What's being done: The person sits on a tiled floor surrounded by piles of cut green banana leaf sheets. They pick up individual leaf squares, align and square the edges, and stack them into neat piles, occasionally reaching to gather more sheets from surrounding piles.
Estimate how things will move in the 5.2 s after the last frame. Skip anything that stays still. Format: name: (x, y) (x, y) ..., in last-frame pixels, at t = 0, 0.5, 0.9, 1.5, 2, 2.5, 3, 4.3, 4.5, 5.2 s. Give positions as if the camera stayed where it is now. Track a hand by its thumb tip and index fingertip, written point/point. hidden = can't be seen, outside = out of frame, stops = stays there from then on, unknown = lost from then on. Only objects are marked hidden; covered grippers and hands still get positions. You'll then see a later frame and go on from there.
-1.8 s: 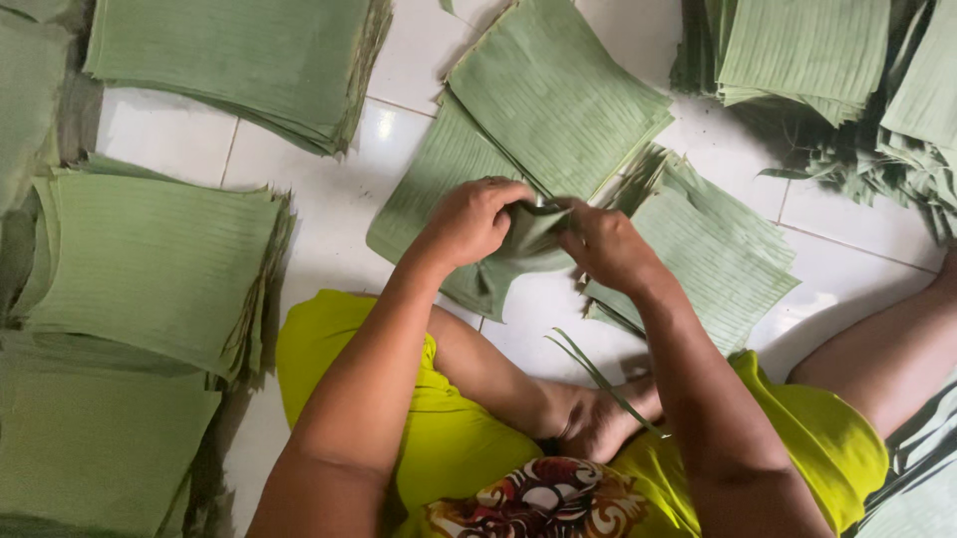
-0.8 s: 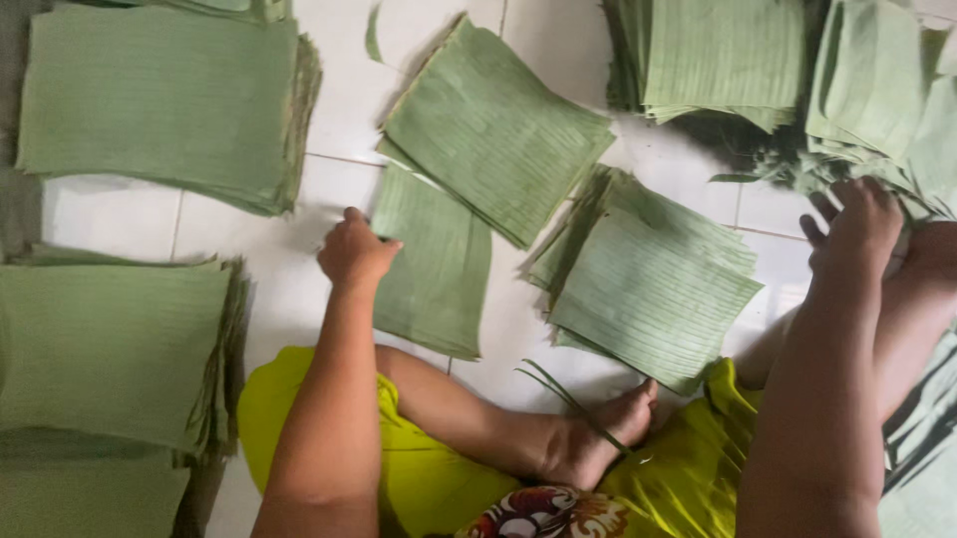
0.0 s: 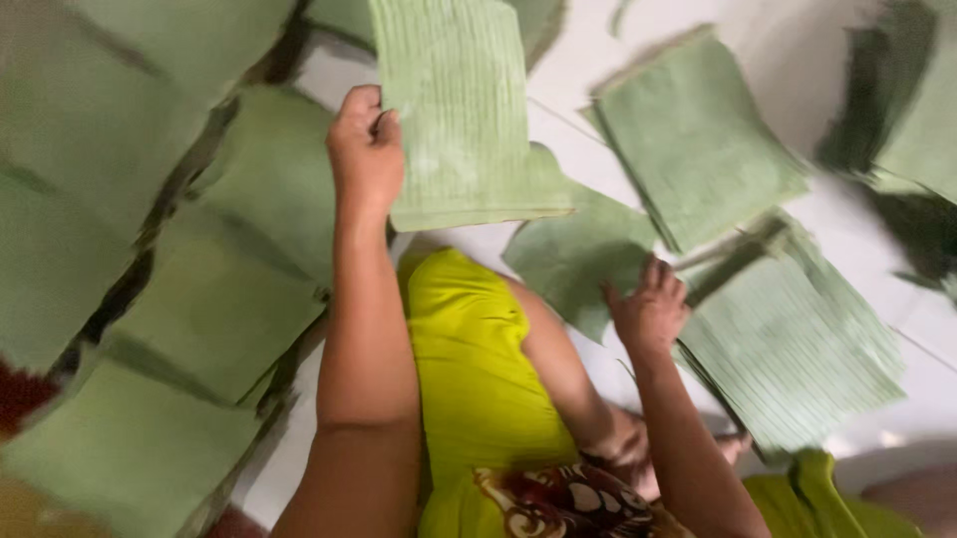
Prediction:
ribbed banana leaf sheet: (456, 112) (213, 296) (208, 312) (184, 321) (184, 321) hidden hidden hidden hidden hidden
square banana leaf sheet: (580, 257) (604, 241) (630, 245) (649, 227) (375, 262) (230, 296) (223, 303) stops
thin stack of banana leaf sheets: (695, 142) (695, 142) (695, 142) (695, 142) (695, 142) (695, 142) (695, 142) (660, 143) (633, 158) (715, 192)
left hand: (396, 112)/(398, 96) (163, 322)/(155, 312) (193, 327)/(170, 329) (363, 323)/(350, 308) (308, 291)/(310, 296) (203, 332)/(184, 337) (329, 331)/(324, 331) (614, 202)/(595, 165) (645, 193)/(673, 137) (646, 177)/(653, 150)
right hand: (606, 287)/(653, 256) (629, 272)/(684, 232) (668, 268)/(681, 269) (712, 275)/(719, 259) (615, 305)/(610, 286) (664, 316)/(660, 302) (654, 339)/(651, 322) (708, 200)/(716, 192) (702, 220)/(704, 198) (700, 250)/(715, 231)

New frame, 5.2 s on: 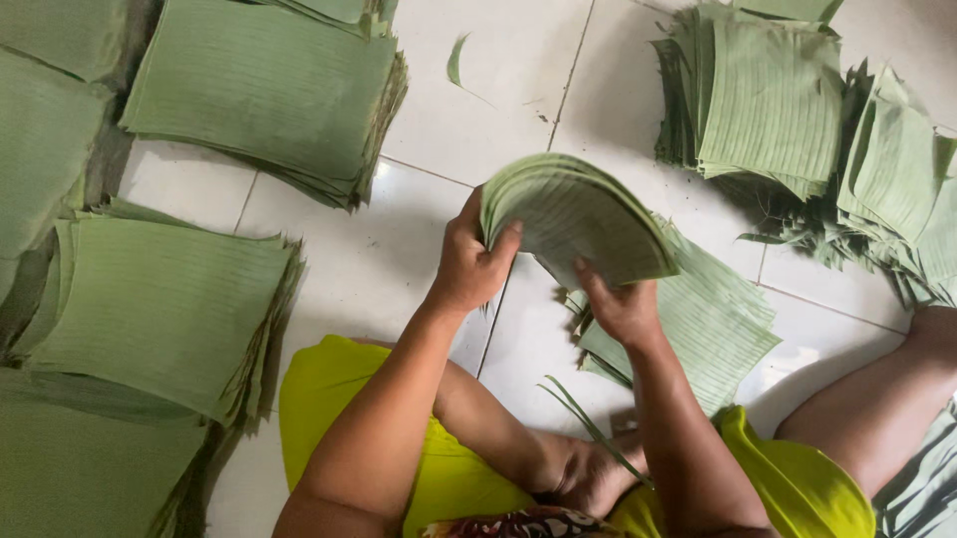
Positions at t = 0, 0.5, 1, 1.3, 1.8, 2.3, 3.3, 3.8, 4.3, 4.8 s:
thin stack of banana leaf sheets: (577, 217) (579, 226) (549, 246) (610, 169) (400, 90) (31, 205) outside outside hidden hidden
thick stack of banana leaf sheets: (688, 321) (688, 321) (688, 321) (688, 321) (688, 321) (688, 321) (688, 321) (688, 321) (688, 321) (661, 322)
left hand: (512, 220)/(512, 193) (521, 224)/(523, 199) (493, 197)/(496, 190) (529, 218)/(532, 203) (364, 156)/(361, 141) (55, 282)/(45, 284) outside outside (574, 305)/(572, 302) (594, 396)/(598, 380)
right hand: (585, 265)/(592, 244) (592, 243)/(599, 226) (604, 260)/(598, 253) (638, 218)/(637, 199) (533, 280)/(523, 278) (527, 278)/(522, 282) (539, 265)/(537, 266) (517, 304)/(513, 298) (669, 331)/(674, 310) (708, 259)/(712, 266)

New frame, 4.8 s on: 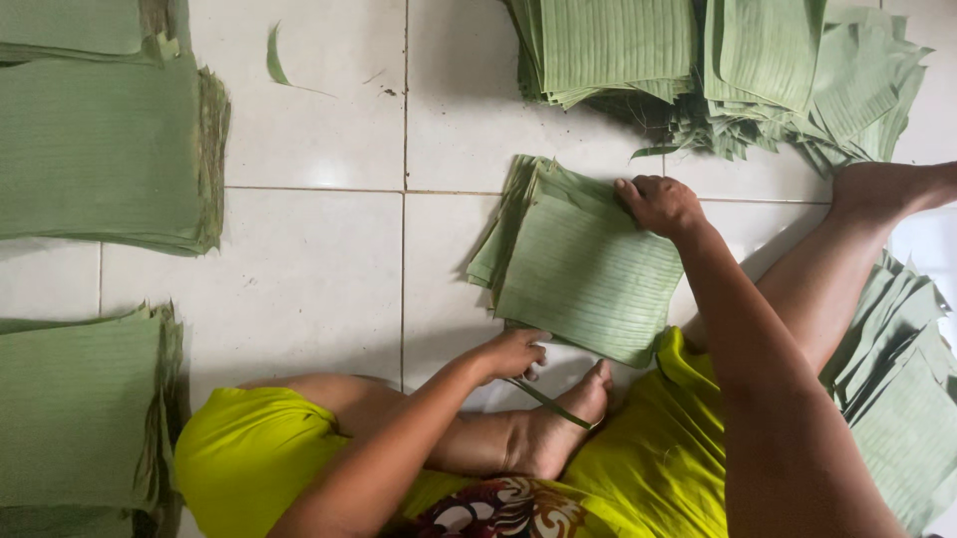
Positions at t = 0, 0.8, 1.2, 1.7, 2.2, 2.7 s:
thick stack of banana leaf sheets: (583, 266) (576, 275) (523, 338) (463, 218) (436, 221) (422, 212)
left hand: (544, 355)/(549, 336) (550, 325)/(547, 286) (532, 314)/(541, 308) (385, 221)/(384, 207) (397, 228)/(386, 186) (400, 229)/(374, 178)
right hand: (616, 186)/(626, 191) (638, 260)/(646, 249) (633, 320)/(600, 295) (516, 268)/(505, 239) (486, 236)/(489, 211) (484, 225)/(490, 205)

